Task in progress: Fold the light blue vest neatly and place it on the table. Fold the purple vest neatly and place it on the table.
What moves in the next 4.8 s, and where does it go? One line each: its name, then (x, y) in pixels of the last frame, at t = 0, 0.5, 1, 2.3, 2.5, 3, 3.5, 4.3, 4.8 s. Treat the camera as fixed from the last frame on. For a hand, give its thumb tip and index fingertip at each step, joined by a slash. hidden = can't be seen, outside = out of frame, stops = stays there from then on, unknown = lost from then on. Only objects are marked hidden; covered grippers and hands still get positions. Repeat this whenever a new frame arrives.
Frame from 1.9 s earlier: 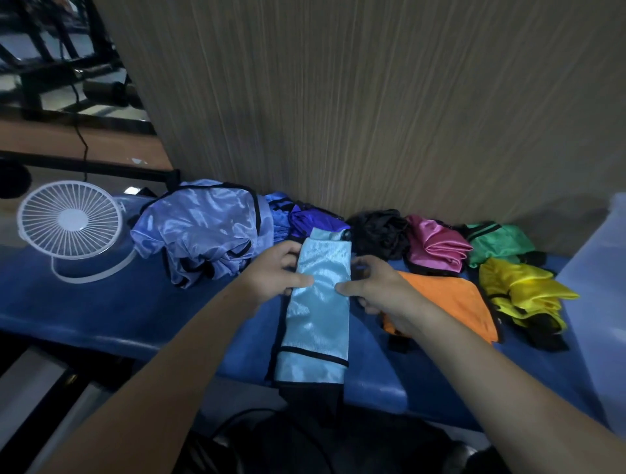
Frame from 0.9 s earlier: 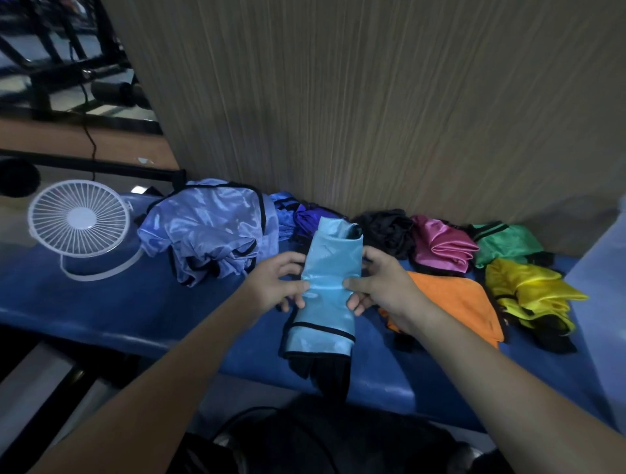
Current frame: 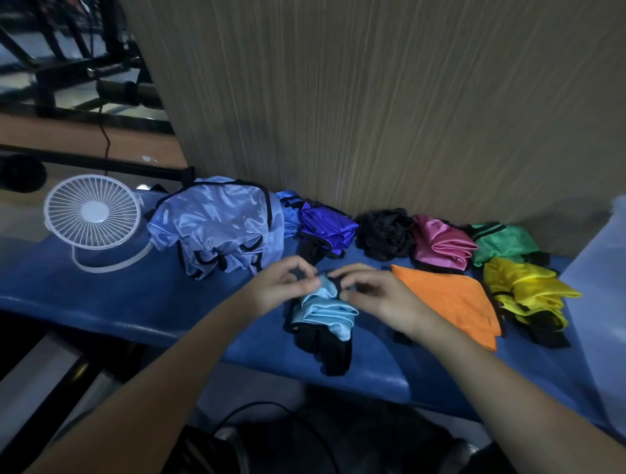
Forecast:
light blue satin vest: (324, 317) (324, 319) (339, 298) (369, 284) (373, 282) stops
light purple vest with black trim: (219, 225) (219, 225) (219, 225) (219, 225) (219, 225) (217, 224) (217, 239) (215, 277) (222, 272)
left hand: (319, 283)/(314, 283) (323, 312)/(315, 291) (335, 304)/(337, 275) (279, 287)/(285, 270) (234, 283)/(237, 264) (201, 278)/(200, 260) (203, 284)/(203, 283) (215, 300)/(212, 301) (147, 312)/(173, 306)
right hand: (341, 297)/(339, 296) (324, 357)/(323, 303) (347, 329)/(348, 288) (315, 297)/(319, 273) (285, 294)/(289, 271) (262, 283)/(264, 271) (290, 297)/(288, 292) (281, 322)/(288, 309) (223, 326)/(230, 313)

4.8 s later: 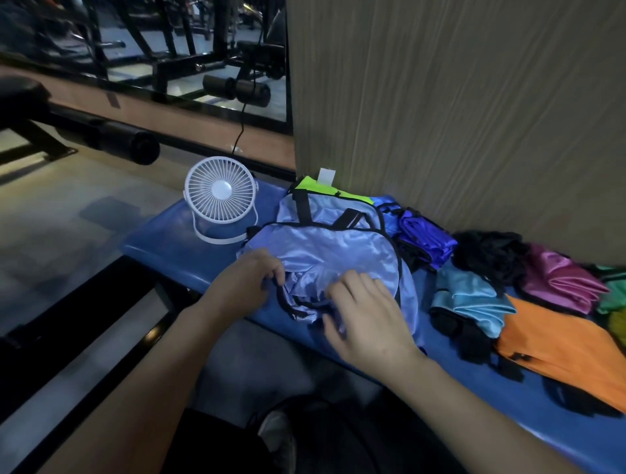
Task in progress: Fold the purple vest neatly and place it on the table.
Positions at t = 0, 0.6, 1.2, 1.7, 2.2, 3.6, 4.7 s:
light purple vest with black trim: (331, 264) (326, 255) (372, 281) (443, 305) (542, 395) (456, 387) (504, 414)
left hand: (256, 287)/(279, 286) (249, 269)/(259, 251) (317, 227)/(313, 242) (400, 238)/(385, 253) (469, 236)/(469, 248) unknown
right hand: (329, 315)/(336, 304) (338, 293)/(334, 281) (446, 253)/(444, 249) (616, 240)/outside outside (529, 364)/(523, 357) outside

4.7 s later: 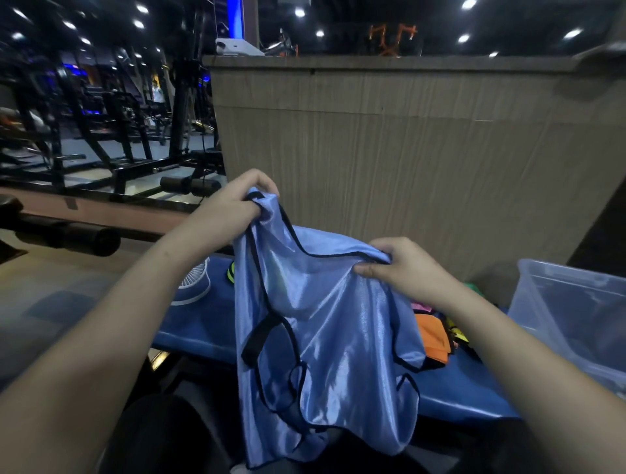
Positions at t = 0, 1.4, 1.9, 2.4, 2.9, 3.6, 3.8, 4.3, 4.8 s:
light purple vest with black trim: (325, 337) (335, 352) (316, 367) (330, 358) (328, 363) (331, 384) (340, 390) (348, 382) (351, 383)
left hand: (256, 208)/(276, 199) (249, 219)/(256, 215) (228, 225)/(277, 221) (237, 203)/(253, 195) (261, 225)/(278, 217) (296, 263)/(325, 250) (313, 254)/(322, 237) (316, 253)/(329, 231) (336, 275)/(336, 271)
right hand: (355, 268)/(364, 270) (383, 294)/(397, 276) (415, 276)/(371, 264) (416, 250)/(395, 237) (396, 256)/(378, 241) (367, 302)/(353, 277) (331, 294)/(344, 282) (343, 269)/(354, 284) (345, 261)/(364, 282)

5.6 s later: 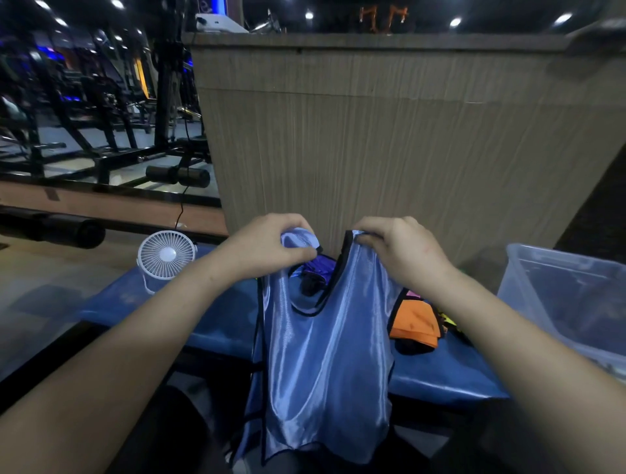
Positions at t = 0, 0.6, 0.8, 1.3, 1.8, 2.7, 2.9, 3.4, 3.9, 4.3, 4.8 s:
light purple vest with black trim: (328, 357) (334, 354) (331, 352) (328, 356) (328, 352) (332, 358) (331, 358) (329, 354) (340, 349) (344, 354) (319, 349)
left hand: (313, 250)/(311, 248) (291, 211)/(280, 223) (293, 210)/(282, 222) (301, 226)/(290, 233) (310, 230)/(313, 236) (322, 268)/(339, 239) (308, 264)/(337, 239) (310, 255)/(328, 239) (329, 249)/(318, 250) (335, 269)/(326, 267) (312, 245)/(316, 244)
right hand: (356, 236)/(350, 238) (366, 240)/(387, 243) (373, 231)/(386, 233) (366, 236)/(374, 245) (350, 247)/(353, 255) (347, 254)/(330, 257) (341, 259)/(321, 246) (348, 255)/(345, 254) (352, 242)/(354, 252) (351, 248)/(355, 256) (352, 261)/(369, 260)

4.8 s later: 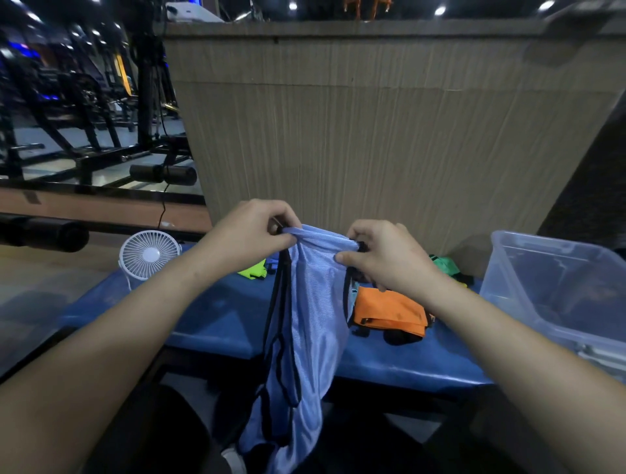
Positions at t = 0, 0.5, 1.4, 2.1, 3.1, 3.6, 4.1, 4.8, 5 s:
light purple vest with black trim: (303, 344) (318, 344) (323, 342) (322, 346) (276, 343) (288, 340) (284, 341) (287, 337) (288, 338)
left hand: (293, 239)/(297, 238) (283, 232)/(302, 216) (299, 251)/(274, 251) (330, 251)/(308, 254) (288, 231)/(298, 239) (272, 219)/(284, 227) (249, 216)/(258, 223) stops
right hand: (335, 254)/(351, 252) (332, 238)/(362, 234) (337, 233)/(339, 236) (324, 238)/(327, 236) (309, 344)/(341, 324) (307, 345)/(339, 340) (320, 341)/(349, 333) (330, 321)/(331, 292) (331, 323)/(333, 292)

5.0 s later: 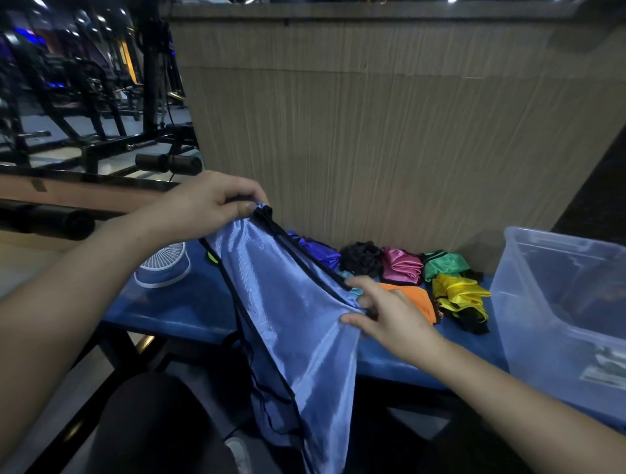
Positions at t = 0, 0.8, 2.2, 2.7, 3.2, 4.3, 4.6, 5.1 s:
light purple vest with black trim: (295, 332) (299, 334) (290, 327) (308, 320) (303, 315) (281, 335) (292, 333) (307, 317)
left hand: (254, 208)/(265, 216) (257, 218)/(258, 211) (254, 229)/(263, 208) (244, 205)/(266, 210) (237, 187)/(265, 199) (241, 192)/(282, 201) (232, 198)/(249, 213) (264, 233)/(270, 210)
right hand: (340, 318)/(342, 287) (344, 310)/(369, 310) (347, 315)/(364, 302) (343, 299)/(366, 285) (348, 284)/(368, 282) (322, 332)/(345, 324) (337, 307)/(361, 312) (351, 297)/(377, 309)

